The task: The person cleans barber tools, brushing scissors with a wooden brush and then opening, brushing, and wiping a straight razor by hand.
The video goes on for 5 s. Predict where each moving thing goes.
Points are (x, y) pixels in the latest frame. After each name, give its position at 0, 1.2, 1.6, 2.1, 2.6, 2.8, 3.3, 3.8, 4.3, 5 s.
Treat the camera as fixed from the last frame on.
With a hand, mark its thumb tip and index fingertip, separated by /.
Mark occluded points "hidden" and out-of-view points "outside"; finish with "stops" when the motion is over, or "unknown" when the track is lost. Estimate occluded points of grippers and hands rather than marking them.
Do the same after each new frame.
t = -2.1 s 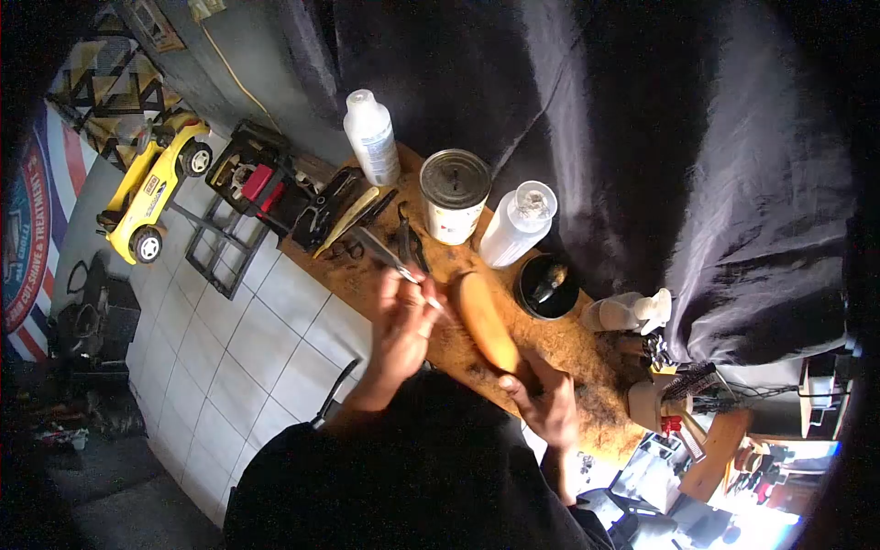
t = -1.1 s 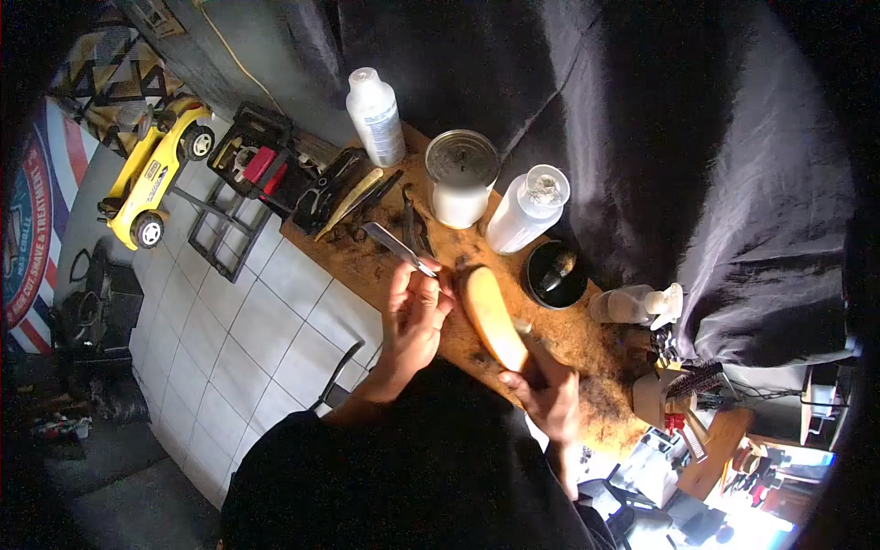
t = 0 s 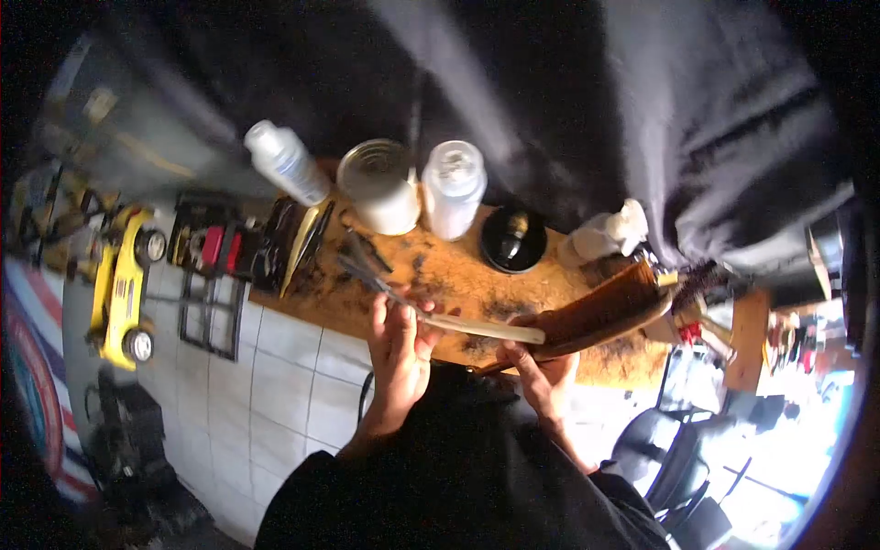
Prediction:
wooden brush: (602, 316) (765, 349) (738, 283) (737, 288) (730, 288) (732, 289) (751, 329) (629, 353) (493, 334) (357, 255)
white-handled straight razor: (440, 319) (682, 311) (697, 307) (703, 295) (702, 289) (695, 292) (697, 286) (697, 286) hidden hidden
left hand: (407, 310)/(406, 290) (685, 324)/(683, 300) (702, 312)/(709, 300) (708, 303)/(714, 289) (708, 299)/(714, 288) (703, 300)/(705, 286) (705, 332)/(711, 318) (597, 365)/(595, 348) (407, 327)/(393, 310) (373, 297)/(356, 275)
right hand: (507, 348)/(517, 330) (734, 366)/(743, 353) (725, 318)/(727, 302) (727, 319)/(727, 309) (721, 320)/(722, 313) (723, 319)/(723, 313) (704, 329)/(701, 305) (634, 393)/(641, 373) (510, 377)/(518, 351) (391, 294)/(374, 249)

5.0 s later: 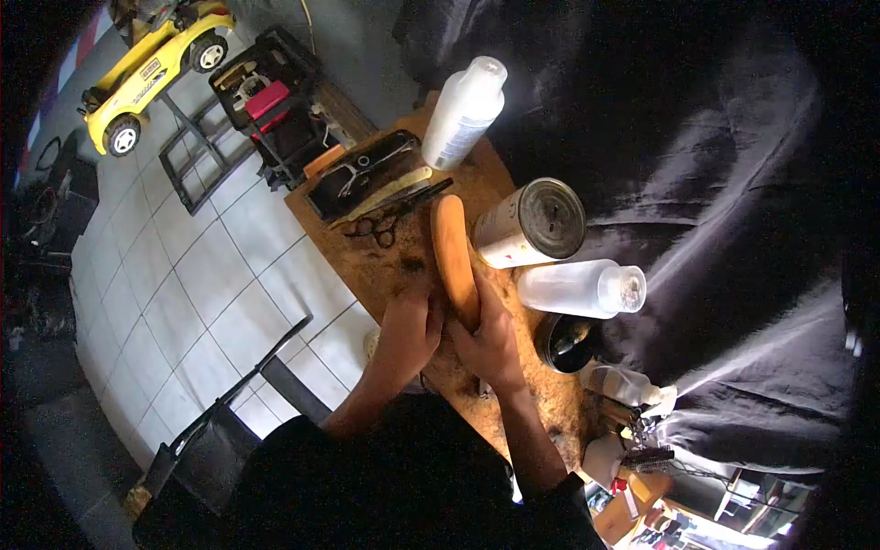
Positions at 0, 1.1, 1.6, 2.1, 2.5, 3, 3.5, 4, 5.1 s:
wooden brush: (452, 258) (477, 278) (490, 377) (575, 376) (560, 388) (557, 412) (526, 409) (502, 428) (524, 450)
black straight razor: hidden (437, 275) (440, 300) (503, 390) (493, 427) (500, 401) (540, 388) (524, 401) (538, 425)
left hand: (436, 308)/(436, 276) (451, 310)/(446, 288) (470, 358)/(477, 335) (466, 363)/(507, 380) (500, 414)/(494, 426) (503, 404)/(509, 398) (502, 410)/(509, 394) (492, 427)/(504, 413) (519, 450)/(534, 418)
right hand: (456, 318)/(476, 268) (470, 342)/(481, 312) (506, 397)/(523, 372) (538, 416)/(553, 395) (539, 430)/(553, 407) (536, 446)/(557, 415) (541, 443)/(552, 429) (514, 465)/(536, 438) (525, 495)/(544, 463)

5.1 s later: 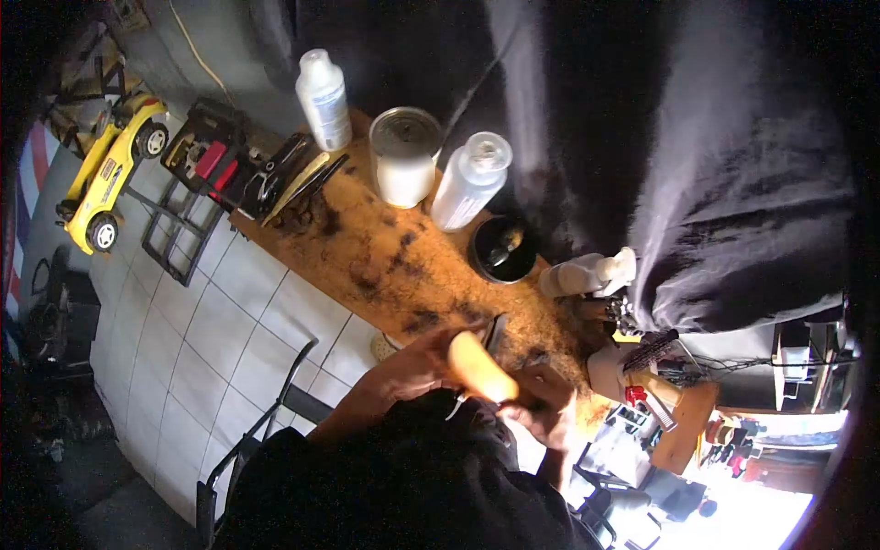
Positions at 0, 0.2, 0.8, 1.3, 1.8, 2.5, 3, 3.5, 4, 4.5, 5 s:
wooden brush: (481, 368) (560, 327) (557, 329) (566, 325) (546, 328) (570, 321) (567, 324) (568, 321) (545, 330) (520, 361) (510, 395)
black straight razor: (491, 340) (507, 368) (524, 382) (523, 375) (510, 369) (518, 362) (521, 363) (520, 356) (512, 370) (524, 328) (526, 345)
left hand: (470, 366)/(486, 334) (495, 383)/(516, 347) (524, 387)/(533, 371) (521, 374)/(531, 366) (507, 364)/(518, 348) (506, 365)/(525, 354) (510, 363)/(526, 358) (512, 364)/(521, 348) (508, 365)/(515, 356) (508, 364)/(516, 348) (516, 360)/(526, 350)
right hand: (499, 419)/(514, 379) (552, 373)/(569, 356) (558, 382)/(569, 356) (560, 380)/(576, 356) (552, 385)/(566, 356) (565, 375)/(578, 354) (566, 381)/(580, 355) (564, 368)/(583, 349) (551, 386)/(565, 357) (540, 411)/(549, 377) (541, 426)/(550, 385)

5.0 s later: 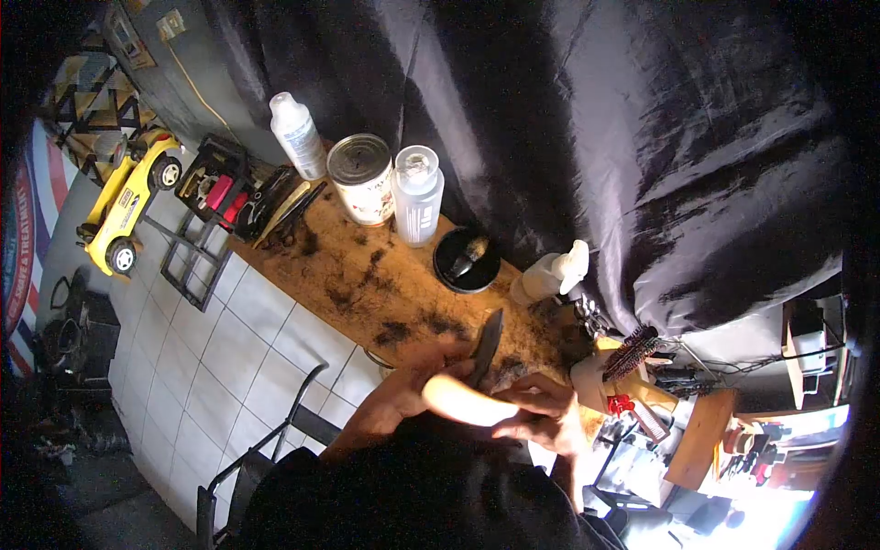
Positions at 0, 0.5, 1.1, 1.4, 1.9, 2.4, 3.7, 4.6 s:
wooden brush: (467, 401) (454, 417) (452, 407) (532, 329) (536, 324) (493, 347) (545, 323) (460, 414)
black straight razor: (484, 351) (477, 350) (479, 347) (473, 353) (470, 351) (452, 371) (485, 367) (487, 351)
left hand: (471, 365)/(487, 357) (465, 353)/(482, 348) (461, 347)/(472, 350) (458, 350)/(471, 372) (454, 341)/(485, 368) (449, 348)/(478, 360) (473, 360)/(491, 348) (477, 344)/(495, 329)
right hand: (502, 434)/(510, 392) (495, 443)/(498, 404) (494, 433)/(500, 395) (526, 385)/(554, 355) (525, 380)/(551, 353) (506, 397)/(528, 364) (536, 384)/(554, 365) (499, 443)/(502, 402)

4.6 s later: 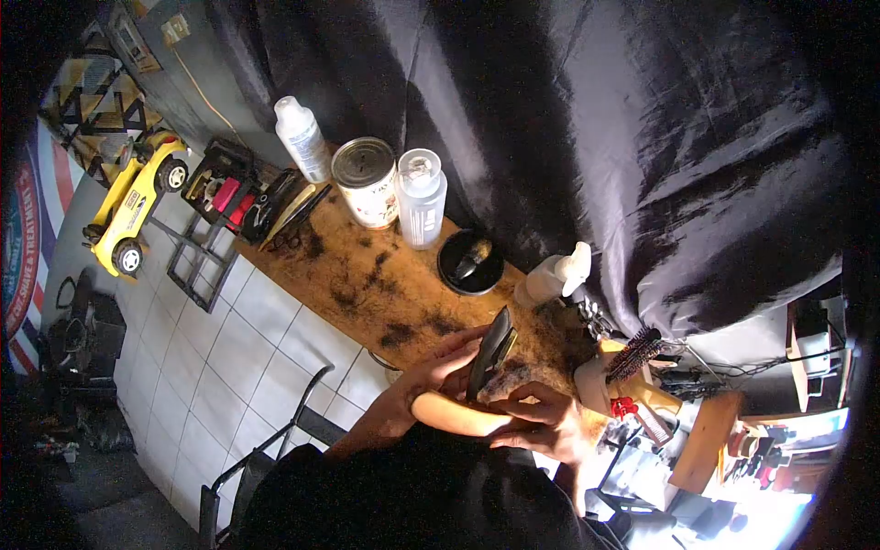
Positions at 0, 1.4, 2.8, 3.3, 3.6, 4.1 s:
wooden brush: (462, 415) (506, 352) (531, 332) (505, 367) (545, 325) (529, 339)
black straight razor: (490, 353) (478, 381) (494, 366) (498, 375) (501, 380) (478, 369)
left hand: (479, 346)/(498, 331) (477, 359)/(494, 341) (485, 373)/(498, 376) (480, 379)/(483, 388) (487, 384)/(507, 379) (477, 355)/(483, 383)
right hand: (501, 444)/(505, 404) (518, 408)/(540, 371) (527, 389)/(552, 361) (514, 417)/(530, 375) (536, 381)/(559, 359) (526, 395)/(545, 366)

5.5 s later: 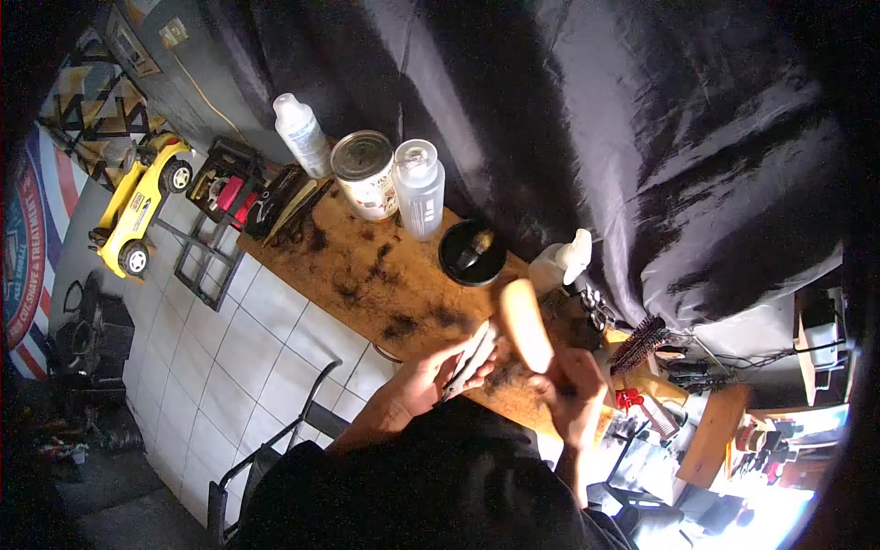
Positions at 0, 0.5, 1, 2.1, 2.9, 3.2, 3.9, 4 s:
wooden brush: (524, 326) (449, 412) (535, 348) (557, 360) (552, 356) (558, 362) (547, 368) (565, 355)
black straight razor: (469, 362) (483, 338) (481, 369) (534, 384) (516, 342) (508, 324) (538, 404) (541, 413)
left hand: (461, 336)/(490, 344) (469, 321)/(506, 325) (466, 357)/(492, 348) (519, 378)/(525, 349) (541, 376)/(536, 336) (514, 350)/(511, 308) (524, 399)/(535, 378) (534, 414)/(548, 395)
right hand: (526, 385)/(550, 357) (487, 440)/(493, 396) (533, 403)/(554, 367) (561, 410)/(572, 378) (563, 409)/(578, 376) (561, 414)/(574, 383) (549, 419)/(561, 387) (557, 414)/(569, 382)

